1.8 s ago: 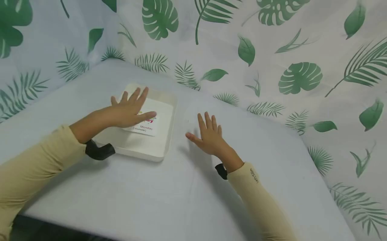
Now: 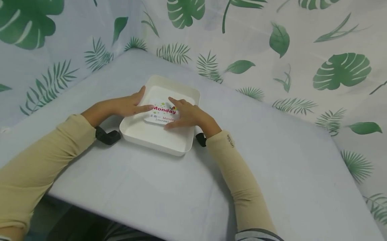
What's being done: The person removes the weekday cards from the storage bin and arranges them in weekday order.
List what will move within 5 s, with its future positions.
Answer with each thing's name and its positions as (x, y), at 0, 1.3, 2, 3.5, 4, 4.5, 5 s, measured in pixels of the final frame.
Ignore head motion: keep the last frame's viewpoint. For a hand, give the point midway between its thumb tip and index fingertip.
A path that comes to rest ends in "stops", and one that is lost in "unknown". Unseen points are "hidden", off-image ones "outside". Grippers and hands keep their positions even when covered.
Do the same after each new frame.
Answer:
Monday card: (162, 114) (204, 109) (214, 117) (208, 120) stops
right hand: (173, 112) (211, 119) (223, 124) (218, 126) (200, 106) (172, 112) (170, 113)

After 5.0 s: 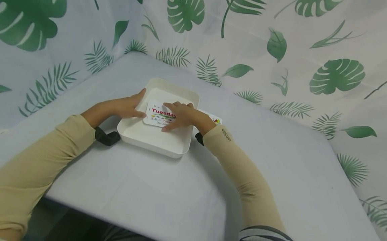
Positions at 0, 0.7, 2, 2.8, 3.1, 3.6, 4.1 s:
Tuesday card: (161, 116) (161, 115) (213, 113) (237, 126) (237, 131) (236, 133) (235, 135)
right hand: (169, 116) (169, 117) (220, 118) (242, 131) (242, 135) (241, 138) (241, 139)

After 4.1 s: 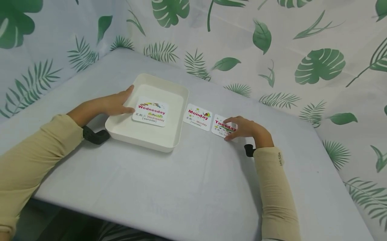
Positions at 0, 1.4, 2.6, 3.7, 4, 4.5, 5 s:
Wednesday card: (151, 112) (151, 112) (151, 112) (191, 105) (218, 115) (243, 134) (252, 139)
right hand: (231, 131) (198, 106) (162, 111) (201, 111) (226, 120) (250, 138) (259, 144)

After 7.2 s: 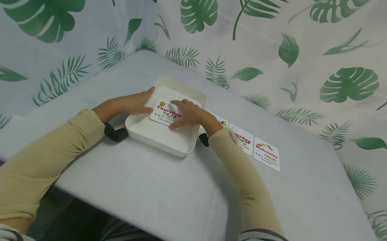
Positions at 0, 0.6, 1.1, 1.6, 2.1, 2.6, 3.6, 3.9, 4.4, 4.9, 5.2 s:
Thursday card: (167, 114) (169, 112) (193, 113) (211, 129) (211, 142) (206, 147) stops
right hand: (177, 114) (179, 114) (202, 119) (220, 136) (221, 148) (213, 152) (213, 153) (213, 154) (198, 115) (178, 113) (176, 115)

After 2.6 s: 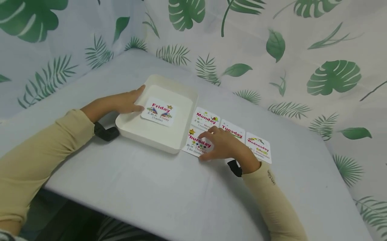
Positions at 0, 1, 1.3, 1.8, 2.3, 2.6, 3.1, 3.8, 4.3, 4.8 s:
Friday card: (160, 112) (160, 112) (160, 112) (160, 112) (160, 112) (160, 112) (158, 110) (171, 108) (198, 123) (217, 138)
right hand: (206, 148) (206, 149) (205, 149) (188, 111) (169, 111) (168, 112) (169, 111) (185, 113) (211, 130) (230, 145)

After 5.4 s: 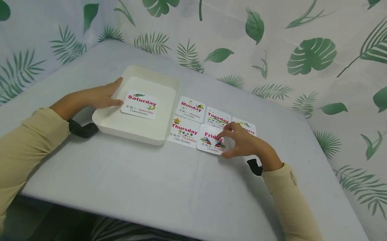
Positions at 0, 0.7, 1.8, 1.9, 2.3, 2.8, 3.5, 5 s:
Saturday card: (140, 104) (140, 104) (140, 104) (140, 104) (140, 104) (140, 104) (140, 104) (145, 98)
right hand: (225, 147) (227, 149) (226, 151) (226, 151) (227, 148) (205, 108) (147, 100) (149, 100)

